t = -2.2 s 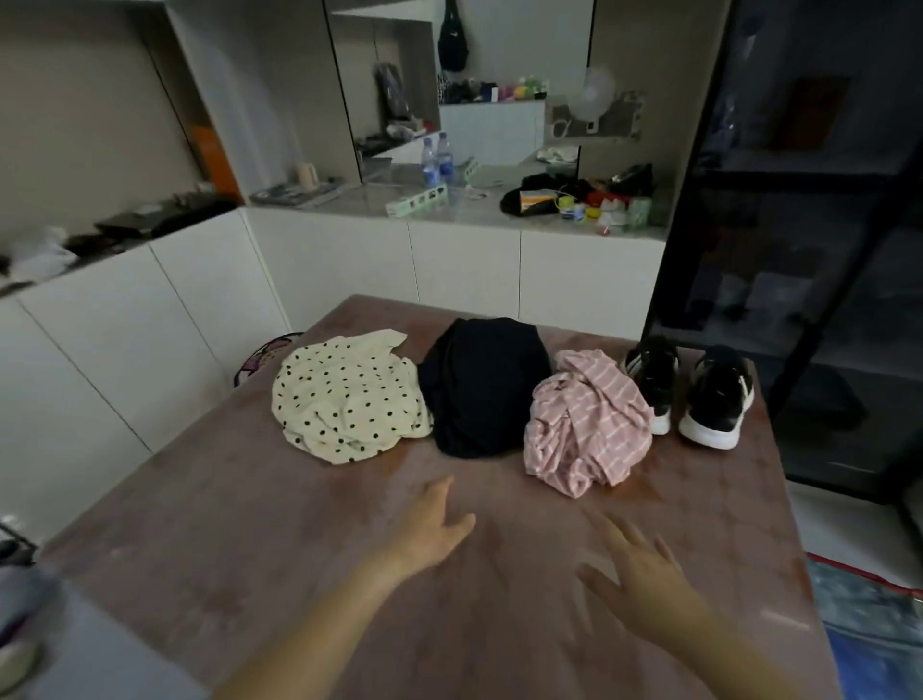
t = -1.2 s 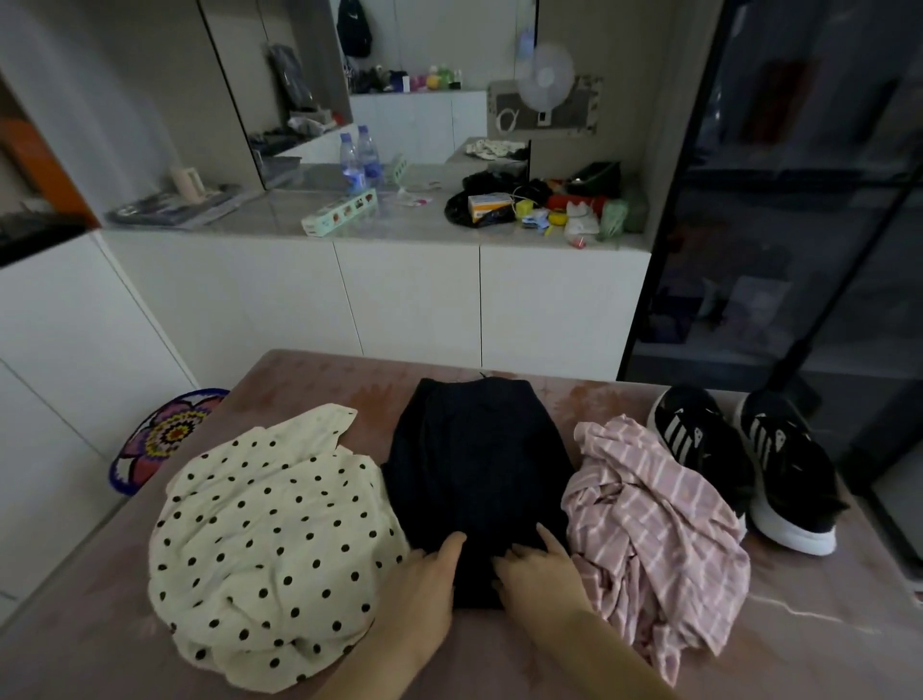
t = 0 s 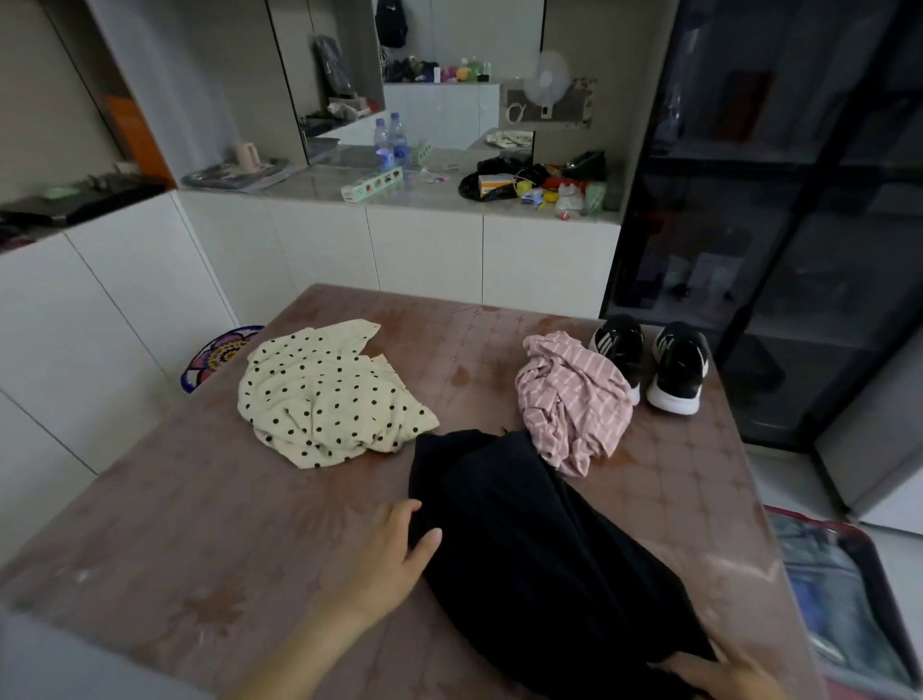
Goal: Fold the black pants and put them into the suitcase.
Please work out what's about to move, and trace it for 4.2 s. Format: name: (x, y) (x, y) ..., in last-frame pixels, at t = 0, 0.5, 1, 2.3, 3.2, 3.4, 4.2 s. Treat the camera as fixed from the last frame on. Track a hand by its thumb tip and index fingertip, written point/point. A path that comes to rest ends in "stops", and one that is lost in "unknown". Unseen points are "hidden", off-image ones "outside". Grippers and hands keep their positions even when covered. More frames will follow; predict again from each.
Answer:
black pants: (508, 497) (570, 594) (606, 572) (648, 617) (655, 592) (630, 628) (622, 599)
left hand: (443, 521)/(423, 489) (459, 525)/(441, 484) (463, 492)/(452, 463) (537, 527)/(533, 475) (641, 383)/(621, 396) (711, 403)/(685, 430) (707, 455)/(707, 404)

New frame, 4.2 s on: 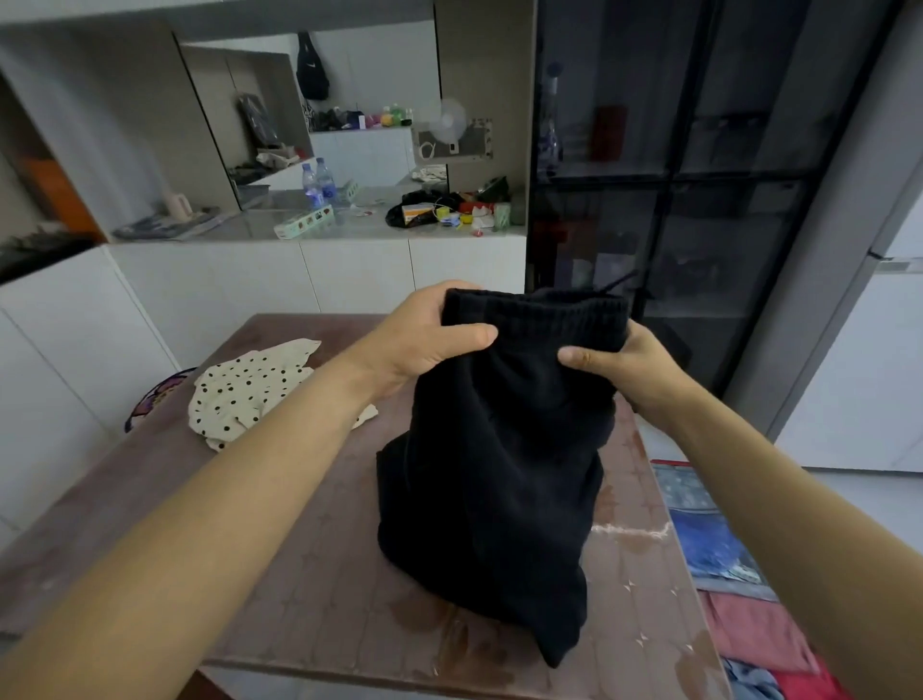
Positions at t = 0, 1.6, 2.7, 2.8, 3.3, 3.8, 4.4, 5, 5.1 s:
black pants: (498, 476) hidden (593, 422) (586, 429) (477, 430) (476, 434) (510, 410) (435, 362) (409, 374)

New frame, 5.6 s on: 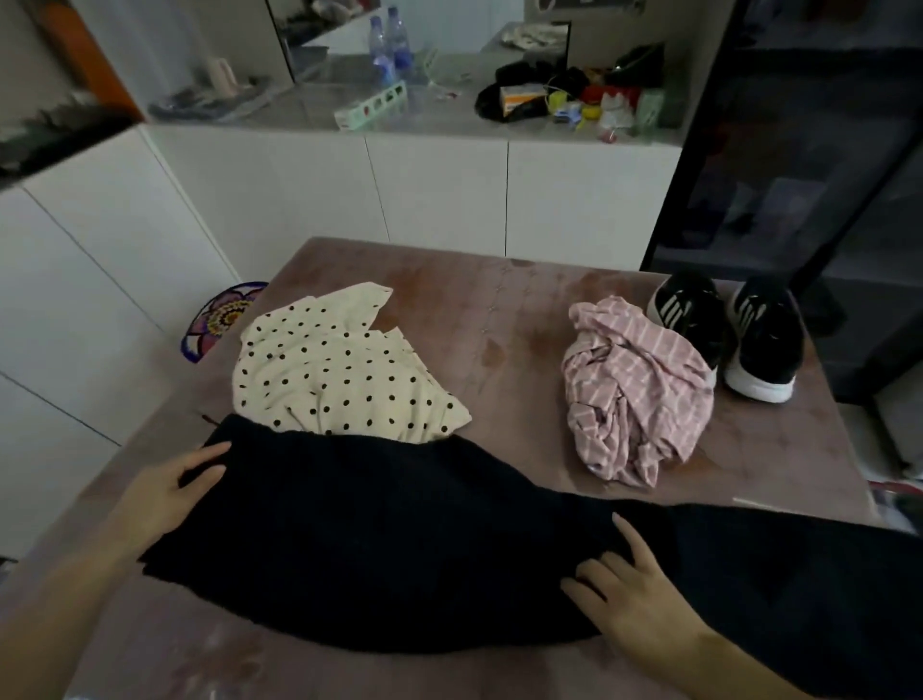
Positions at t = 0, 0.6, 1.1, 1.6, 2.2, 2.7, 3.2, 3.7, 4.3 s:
black pants: (483, 556) (542, 572) (623, 597) (628, 563) (534, 554) (476, 558) (482, 557) (585, 611) (605, 627)
left hand: (221, 470)/(230, 446) (589, 513)/(584, 477) (671, 535)/(656, 508) (655, 485)/(653, 459) (712, 584)/(699, 542) (617, 537)/(580, 511) (635, 569)/(612, 509) (781, 682)/(720, 582) (828, 615)/(782, 569)
right hand: (603, 582)/(578, 579) (834, 628)/(826, 628) outside outside (878, 552)/(886, 536) (694, 602)/(681, 579) (754, 566)/(770, 575) outside (804, 664)/(811, 619)

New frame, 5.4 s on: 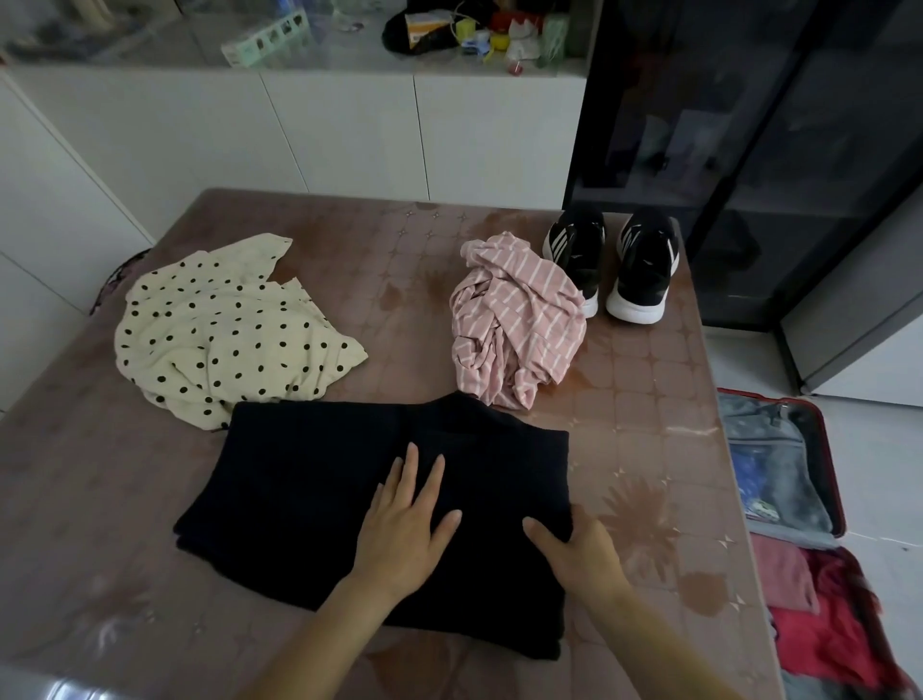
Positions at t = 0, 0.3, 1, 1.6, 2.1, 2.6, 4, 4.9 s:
black pants: (397, 512) (450, 531) (388, 521) (381, 502) (399, 509) (446, 542) (446, 549) (435, 550)
left hand: (460, 509)/(438, 452) (517, 537)/(497, 475) (445, 477)/(439, 455) (323, 467)/(310, 463) (357, 442)/(341, 458) (445, 461)/(447, 422) (351, 496)/(335, 482) (371, 524)/(342, 517)
right hand: (523, 518)/(543, 519) (592, 551)/(611, 557) (396, 591)/(427, 485) (386, 569)/(389, 495) (388, 585)/(400, 554) (465, 667)/(459, 596) (510, 470)/(523, 460) (480, 531)/(553, 471)

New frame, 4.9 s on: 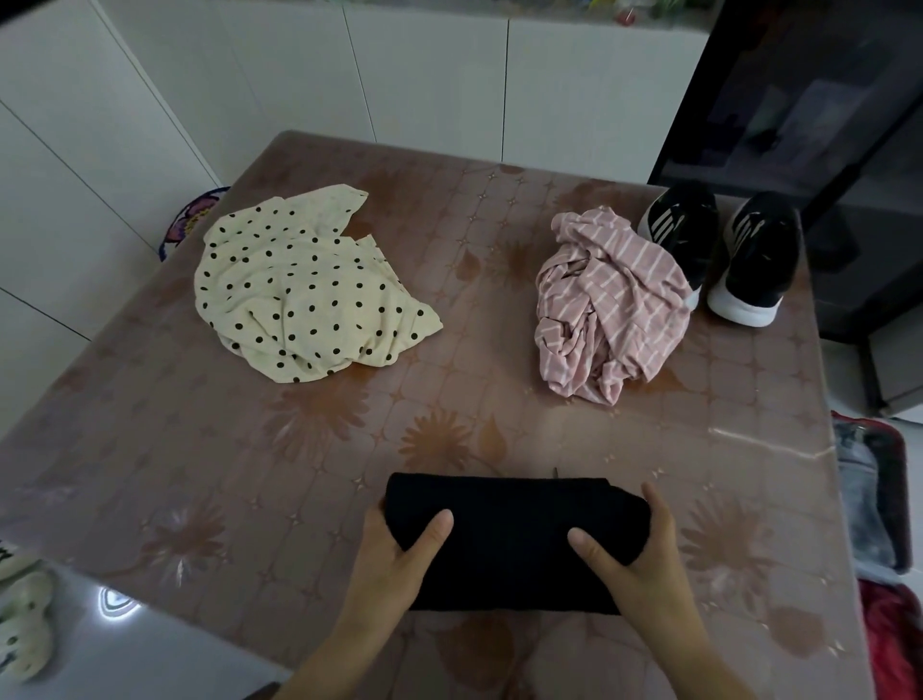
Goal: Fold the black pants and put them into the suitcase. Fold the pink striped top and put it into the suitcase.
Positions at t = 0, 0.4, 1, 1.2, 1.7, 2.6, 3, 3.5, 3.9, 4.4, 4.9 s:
black pants: (512, 543) (532, 540) outside outside outside (852, 684) (767, 664) (759, 655) (774, 656) (808, 679) (808, 679)
left hand: (452, 508)/(412, 491) (467, 488)/(448, 488) (775, 635)/(744, 600) outside outside (740, 662)/(730, 660) (691, 646)/(683, 646) (691, 652)/(669, 626) (710, 665)/(684, 627) (719, 665)/(692, 631) (873, 654)/(843, 631)
right hand: (568, 533)/(641, 477) (589, 521)/(615, 515) outside outside outside (826, 691)/(823, 693) (756, 677)/(766, 673) (735, 667)/(747, 672) (736, 665)/(769, 666) (759, 675)/(781, 669) outside

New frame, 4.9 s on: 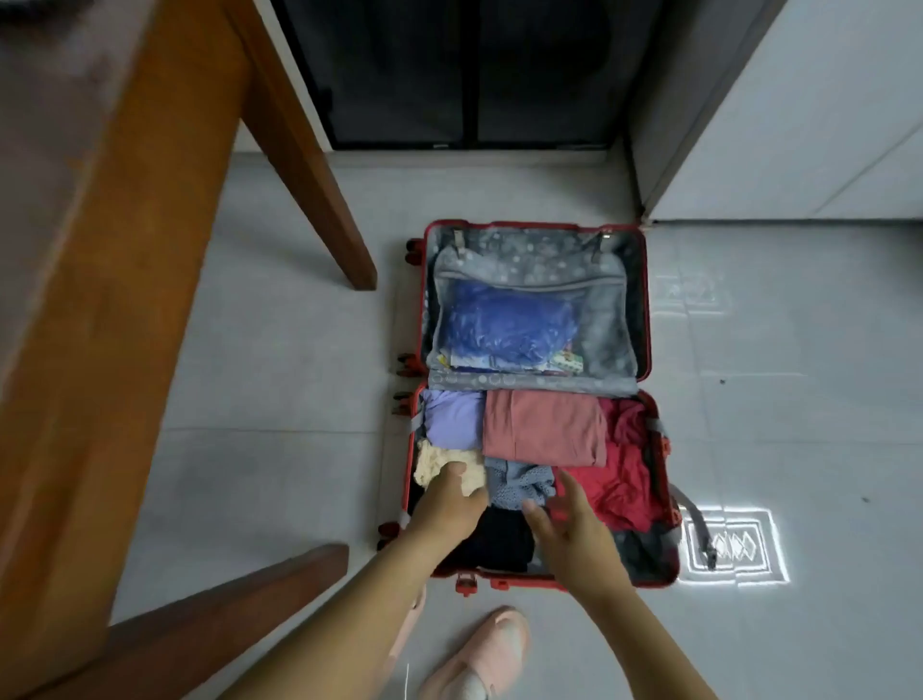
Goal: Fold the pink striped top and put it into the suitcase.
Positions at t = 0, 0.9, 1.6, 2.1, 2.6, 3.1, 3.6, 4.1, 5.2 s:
left hand: (484, 486)/(472, 468) outside outside outside outside outside outside outside outside
right hand: (522, 500)/(552, 464) outside outside outside outside outside outside outside outside

